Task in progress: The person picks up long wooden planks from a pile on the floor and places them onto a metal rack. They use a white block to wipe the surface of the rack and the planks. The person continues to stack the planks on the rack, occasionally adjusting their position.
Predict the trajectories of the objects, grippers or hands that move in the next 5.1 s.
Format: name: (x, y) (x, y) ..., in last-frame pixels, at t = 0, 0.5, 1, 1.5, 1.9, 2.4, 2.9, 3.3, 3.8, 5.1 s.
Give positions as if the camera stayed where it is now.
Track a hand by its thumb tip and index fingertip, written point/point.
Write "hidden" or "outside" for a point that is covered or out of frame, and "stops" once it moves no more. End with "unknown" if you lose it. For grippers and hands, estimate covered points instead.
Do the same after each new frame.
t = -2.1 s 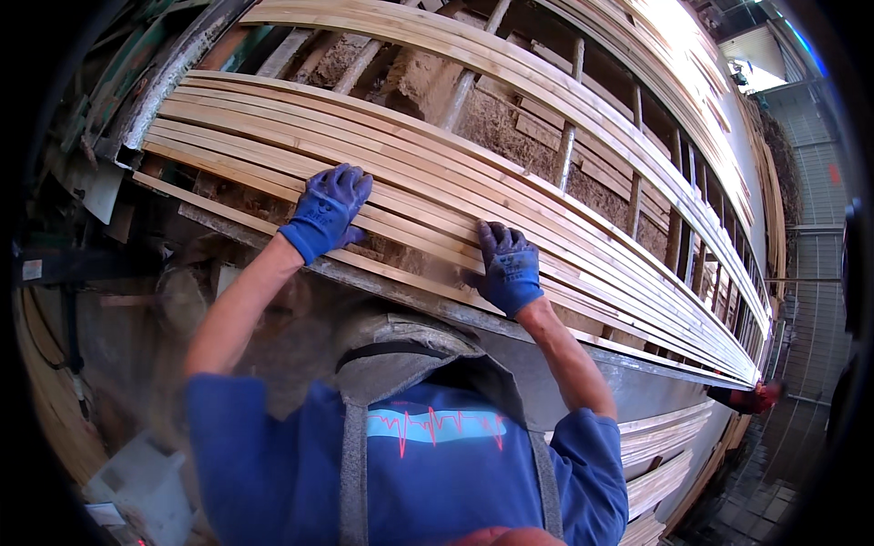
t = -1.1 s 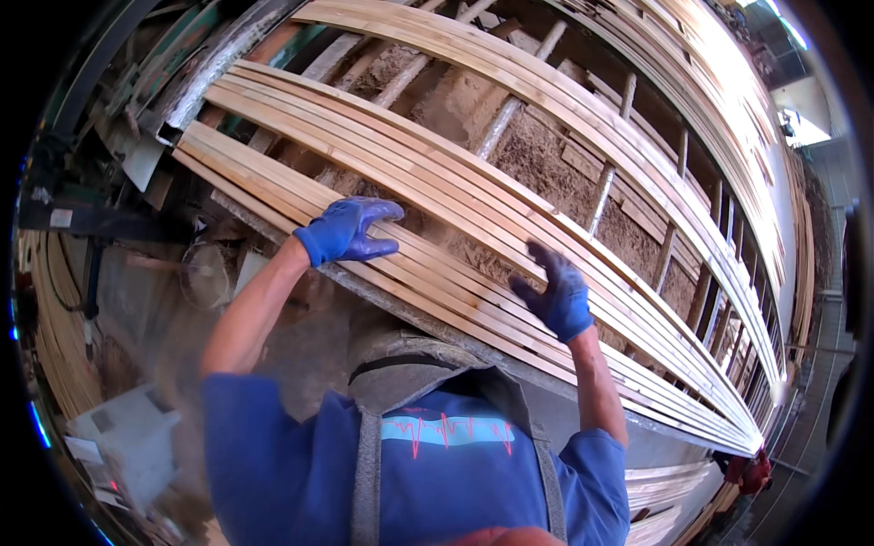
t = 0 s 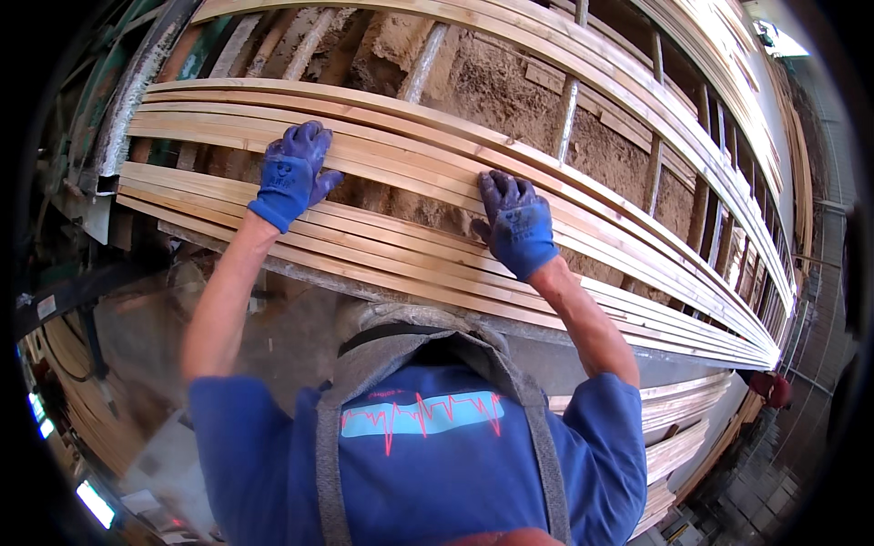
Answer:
narrow bundle of long wooden planks: (417, 167) (414, 192) (434, 186) (416, 191) (410, 200) (356, 182) (392, 160) stops
bundle of thin wooden planks: (426, 126) (426, 126) (426, 126) (426, 126) (426, 126) (367, 120) (389, 136) hidden hidden hidden
left hand: (332, 173)/(329, 131) (327, 191)/(327, 149) (340, 179)/(349, 137) (340, 184)/(346, 141) (370, 204)/(361, 165) (371, 203)/(359, 174) (302, 370)/(292, 366) (360, 420)/(366, 416) (330, 480)/(332, 471) (301, 502)/(303, 500)
right hand: (478, 218)/(485, 171) (480, 233)/(488, 191) (491, 251)/(493, 237) (475, 249)/(481, 245) (484, 201)/(491, 155) (435, 152)/(435, 135) (431, 145)/(433, 140) (342, 168)/(348, 147) (228, 398)/(228, 390) (289, 491)/(287, 483)

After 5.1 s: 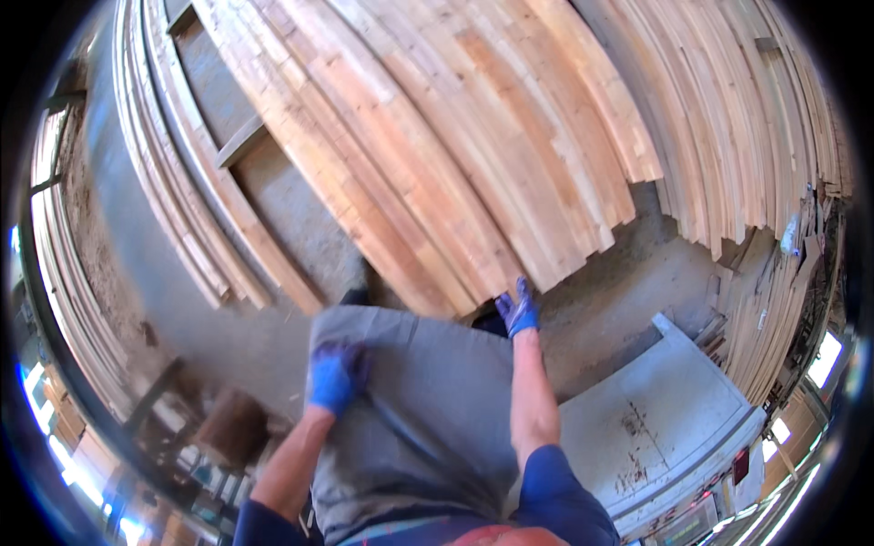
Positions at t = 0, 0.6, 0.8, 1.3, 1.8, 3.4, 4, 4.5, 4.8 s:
bunch of long pale wooden planks: (410, 130) (400, 133) (394, 126) (353, 113) (228, 80) (95, 419) (117, 431) (139, 450) (141, 462)
left hand: (364, 360)/(362, 352) (384, 334)/(377, 335) (385, 332)/(378, 329) (441, 201)/(452, 212) (401, 243)/(450, 247) (158, 487)/(170, 476) (170, 519)/(177, 511) (142, 499)/(137, 507) (146, 502)/(143, 508)
right hand: (521, 281)/(518, 278) (530, 292)/(530, 295) (533, 292)/(530, 295) (476, 259)/(477, 257) (451, 314)/(479, 267) (105, 351)/(122, 353) (59, 371)/(67, 382) (82, 443)/(86, 435) (92, 455)/(98, 451)

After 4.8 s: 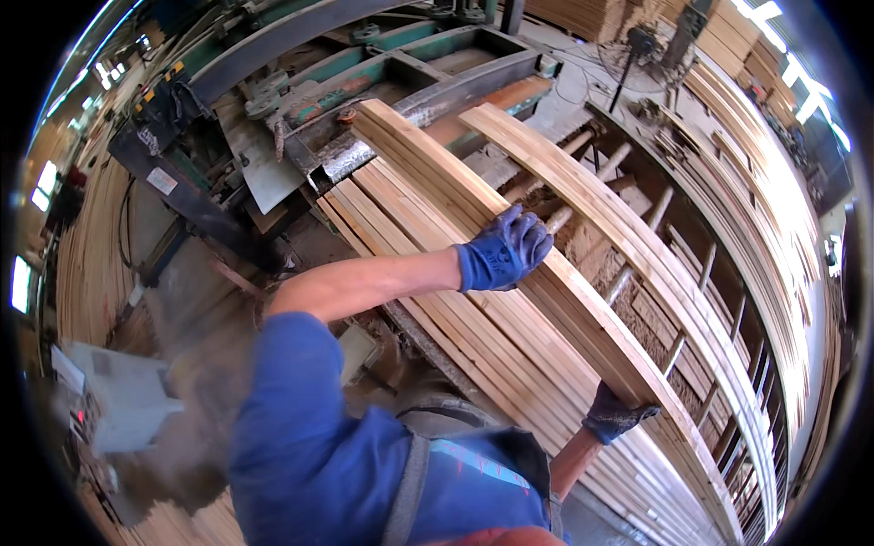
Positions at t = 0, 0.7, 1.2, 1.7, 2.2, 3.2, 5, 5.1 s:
bunch of long pale wooden planks: (560, 293) (596, 311) (616, 358) (617, 354) (607, 343) (595, 342) (567, 286) (567, 286)
white block-shaped glue applicator: (355, 351) hidden hidden hidden hidden hidden (340, 355) (336, 349)
left hand: (524, 269)/(549, 236) (522, 268)/(546, 242) (505, 269)/(534, 246) (503, 265)/(535, 242) (504, 265)/(534, 241) (541, 288)/(549, 259) (306, 536)/(318, 542) (311, 537)/(313, 531)
right hand: (660, 412)/(656, 379) (656, 344)/(658, 344) (612, 375)/(616, 378) (642, 346)/(643, 350) (625, 342)/(627, 354) (630, 331)/(624, 346) (360, 378)/(361, 372) (352, 370)/(348, 367)

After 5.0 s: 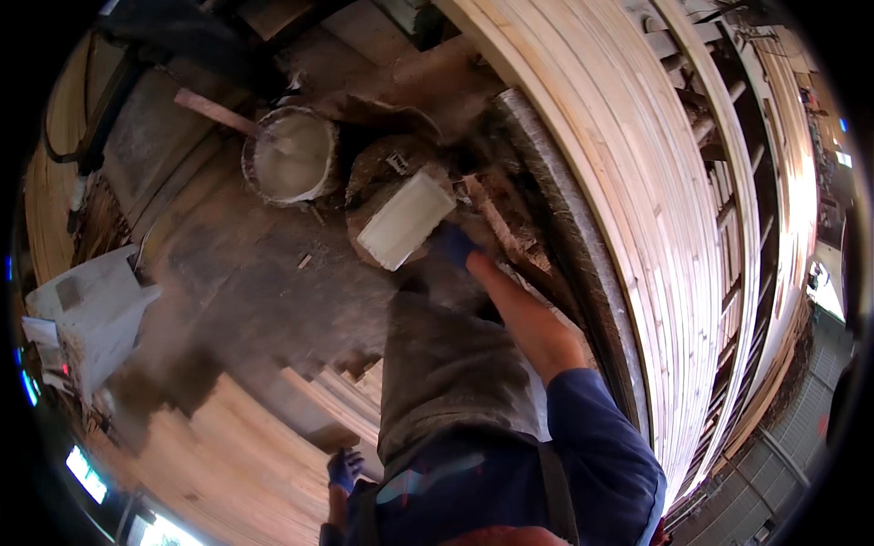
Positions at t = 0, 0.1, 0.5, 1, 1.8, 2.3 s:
white block-shaped glue applicator: (406, 220) (399, 214) (397, 180) (726, 358) (640, 8) (684, 102)
left hand: (343, 447)/(354, 448) (353, 451)/(352, 441) (431, 283)/(432, 287) (441, 304)/(442, 296) (424, 299)/(426, 295) (417, 97)/(452, 92)
right hand: (418, 247)/(416, 236) (409, 235)/(401, 230) (417, 251)/(423, 238) (700, 397)/(697, 397) (647, 44)/(644, 42) (684, 143)/(677, 140)

